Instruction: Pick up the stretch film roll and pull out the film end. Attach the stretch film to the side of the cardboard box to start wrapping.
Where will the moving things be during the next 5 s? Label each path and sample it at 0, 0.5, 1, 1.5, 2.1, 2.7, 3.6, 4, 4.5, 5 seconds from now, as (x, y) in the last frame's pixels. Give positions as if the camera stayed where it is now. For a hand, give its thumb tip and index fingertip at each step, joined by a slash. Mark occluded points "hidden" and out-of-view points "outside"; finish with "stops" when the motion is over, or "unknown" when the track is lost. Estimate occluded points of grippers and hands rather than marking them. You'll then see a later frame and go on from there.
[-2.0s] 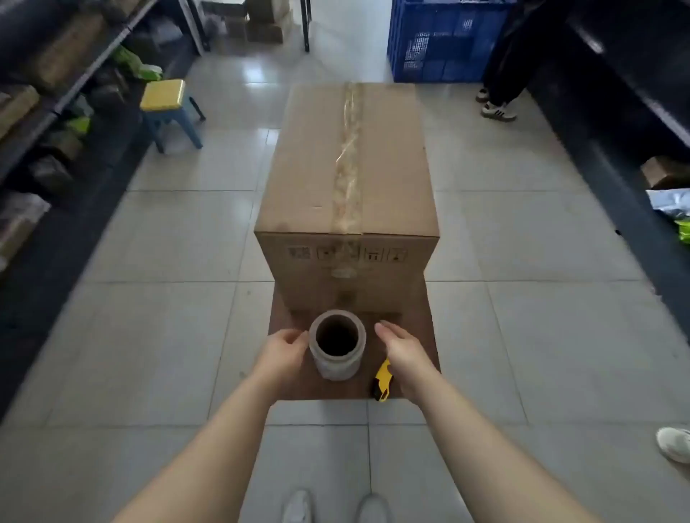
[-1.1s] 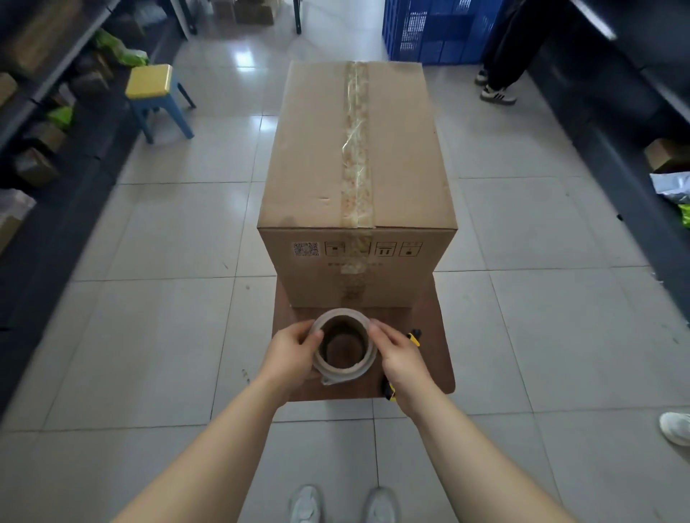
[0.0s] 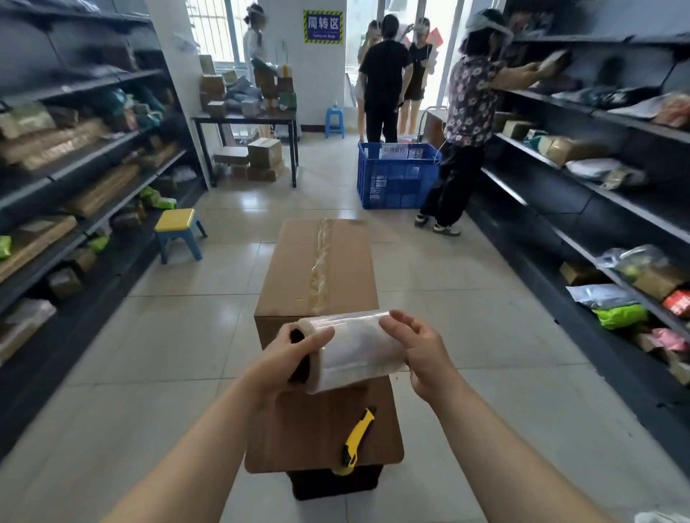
clear stretch film roll: (348, 350) (360, 333) (356, 329) (352, 320) (367, 329) (378, 348) (375, 357) (370, 360) (368, 366) (365, 367)
left hand: (336, 330)/(317, 329) (324, 297)/(333, 329) (328, 293)/(330, 307) (345, 301)/(333, 310) (338, 303)/(337, 308) (333, 313)/(329, 304) (323, 323)/(325, 325) (297, 328)/(301, 332) (292, 352)/(294, 355) (294, 352)/(294, 353)
right hand: (380, 319)/(386, 314) (390, 299)/(382, 299) (381, 309)/(380, 322) (366, 318)/(360, 330) (374, 315)/(359, 319) (383, 339)/(372, 333) (381, 340)/(370, 336) (365, 346)/(368, 340) (350, 357)/(372, 351) (341, 358)/(386, 361)

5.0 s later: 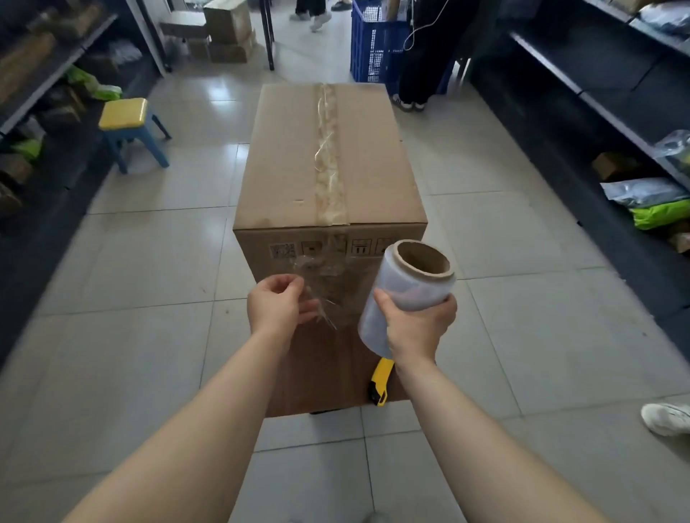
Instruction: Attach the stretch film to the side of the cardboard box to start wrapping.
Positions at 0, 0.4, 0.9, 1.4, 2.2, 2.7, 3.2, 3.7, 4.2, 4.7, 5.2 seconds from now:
clear stretch film roll: (408, 297) (400, 288) (395, 286) (393, 287) (419, 286) (417, 288) (415, 288) (416, 288) (419, 289) (432, 288) (451, 282)
left hand: (300, 280)/(300, 280) (295, 274)/(294, 274) (295, 262)/(292, 265) (311, 260)/(322, 262) (323, 276)/(334, 290) (338, 272)/(351, 269) (304, 256)/(316, 261) (319, 278)/(331, 284) (332, 261)/(345, 271) stops
right hand: (373, 287)/(433, 286) (364, 286)/(432, 285) (358, 281)/(425, 289) (355, 284)/(424, 287) (384, 279)/(446, 287) (381, 280)/(448, 282) (380, 278)/(446, 278) (381, 279)/(446, 280) (389, 284)/(448, 280) (400, 277)/(466, 274) (422, 277)/(483, 268)

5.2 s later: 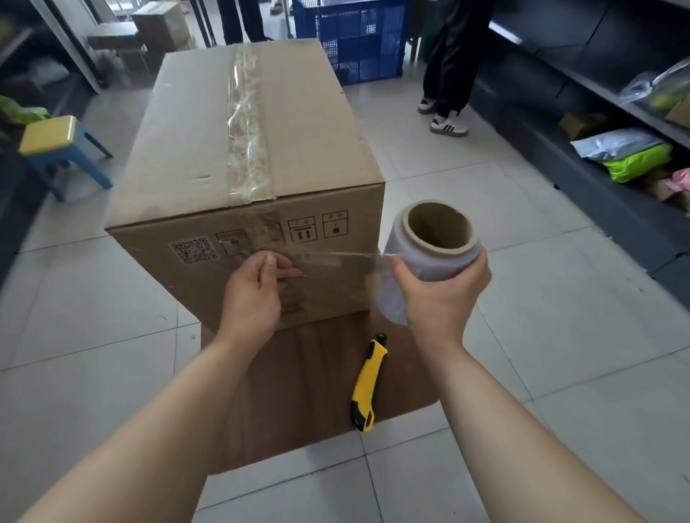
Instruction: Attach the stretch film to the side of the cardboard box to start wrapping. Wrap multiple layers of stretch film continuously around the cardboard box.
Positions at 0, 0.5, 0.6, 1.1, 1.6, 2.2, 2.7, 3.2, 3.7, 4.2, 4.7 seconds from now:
clear stretch film roll: (429, 260) (422, 237) (419, 233) (419, 229) (417, 228) (415, 220) (417, 205) (423, 204) (433, 213) (414, 207) (410, 197)
left hand: (268, 257)/(290, 267) (268, 257)/(291, 266) (271, 258)/(292, 270) (248, 255)/(268, 265) (266, 276)/(283, 285) (301, 279)/(309, 276) (429, 137)/(422, 156) (455, 165)/(434, 198) (445, 183)/(452, 191) (448, 182)/(438, 174) (445, 159)/(442, 165)
right hand: (390, 259)/(467, 235) (382, 227)/(452, 202) (380, 225)/(449, 200) (380, 225)/(449, 196) (379, 223)/(447, 196) (389, 226)/(437, 194) (392, 222)/(437, 192) (394, 219)/(443, 188) (465, 200)/(454, 196) (432, 220)/(412, 226) (423, 228)/(409, 222)

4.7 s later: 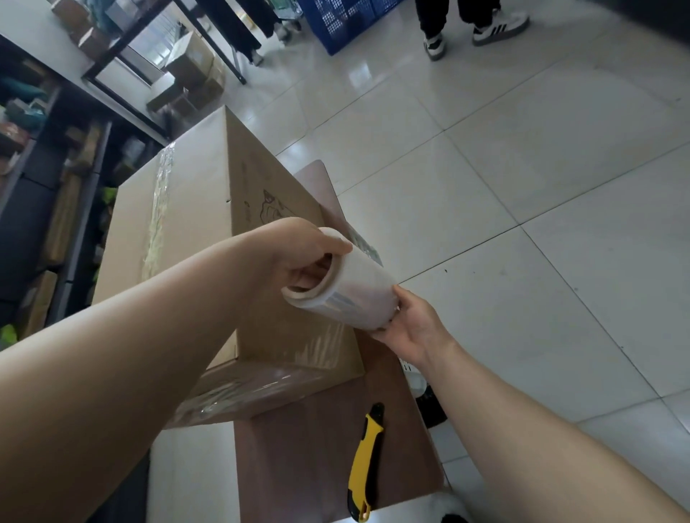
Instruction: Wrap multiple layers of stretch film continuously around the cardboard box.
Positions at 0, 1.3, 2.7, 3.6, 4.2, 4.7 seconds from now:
clear stretch film roll: (343, 283) (334, 208) (312, 148) (292, 130) (276, 135) (256, 135)
left hand: (354, 246)/(343, 265) (332, 144)/(329, 175) (307, 89)/(303, 111) (288, 86)/(291, 95) (279, 94)/(276, 111) (257, 113)/(251, 123)
right hand: (391, 289)/(372, 286) (371, 205)/(354, 213) (349, 153)/(332, 161) (320, 143)/(305, 137) (303, 141)/(293, 156) (277, 134)/(271, 152)

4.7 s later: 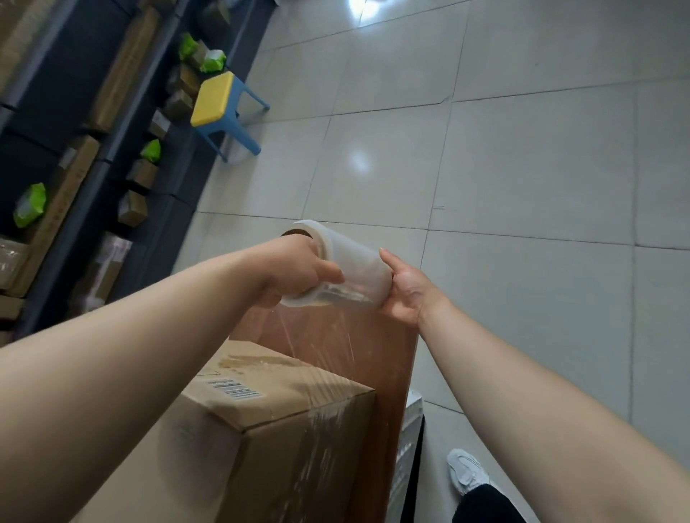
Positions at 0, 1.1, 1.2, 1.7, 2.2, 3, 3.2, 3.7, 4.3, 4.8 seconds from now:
clear stretch film roll: (335, 266) (257, 265) (256, 265) (237, 263) (208, 266) (176, 288) (173, 295) (156, 320) (148, 347) (150, 360)
left hand: (347, 277)/(330, 283) (245, 217)/(254, 236) (243, 226)/(248, 236) (230, 233)/(229, 246) (205, 244)/(201, 257) (168, 264)/(164, 282) (166, 276)/(160, 288) (135, 297)/(134, 306) (110, 320)/(124, 328) (107, 339)/(117, 341)
right hand: (377, 251)/(354, 263) (295, 246)/(282, 256) (293, 248)/(284, 257) (273, 244)/(262, 260) (247, 254)/(238, 262) (208, 273)/(200, 283) (201, 278)/(198, 297) (188, 305)/(183, 313) (166, 328)/(170, 345) (162, 343)/(170, 358)

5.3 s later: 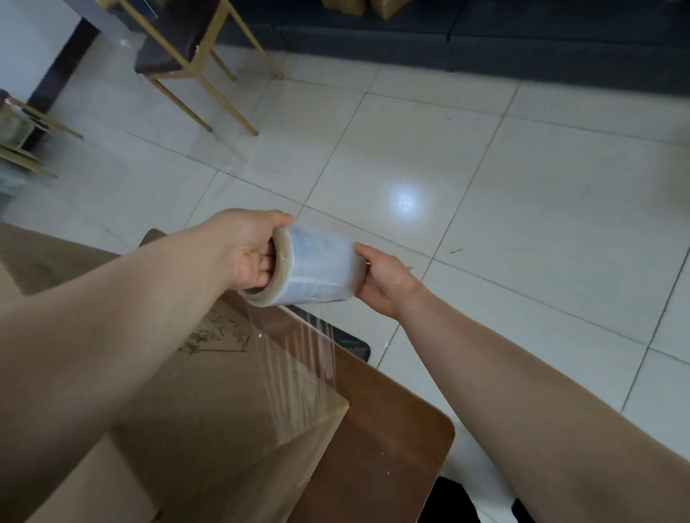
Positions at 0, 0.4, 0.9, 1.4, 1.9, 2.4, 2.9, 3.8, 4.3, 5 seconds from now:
clear stretch film roll: (308, 265) (281, 237) (247, 229) (232, 215) (198, 215) (186, 217) (168, 212) (126, 226) (108, 233) (84, 245)
left hand: (300, 223)/(299, 240) (285, 217)/(265, 222) (255, 206)/(237, 216) (219, 186)/(207, 195) (200, 187)/(188, 205) (171, 186)/(171, 207) (140, 160)/(142, 188) (102, 180)/(109, 197) (103, 207)/(90, 229) (50, 213)/(52, 215)
right hand: (351, 248)/(339, 253) (323, 241)/(312, 243) (292, 221)/(279, 230) (275, 215)/(266, 217) (234, 208)/(226, 221) (221, 207)/(210, 225) (205, 206)/(196, 217) (156, 217)/(151, 235) (144, 222)/(137, 237) (124, 238)/(119, 256)

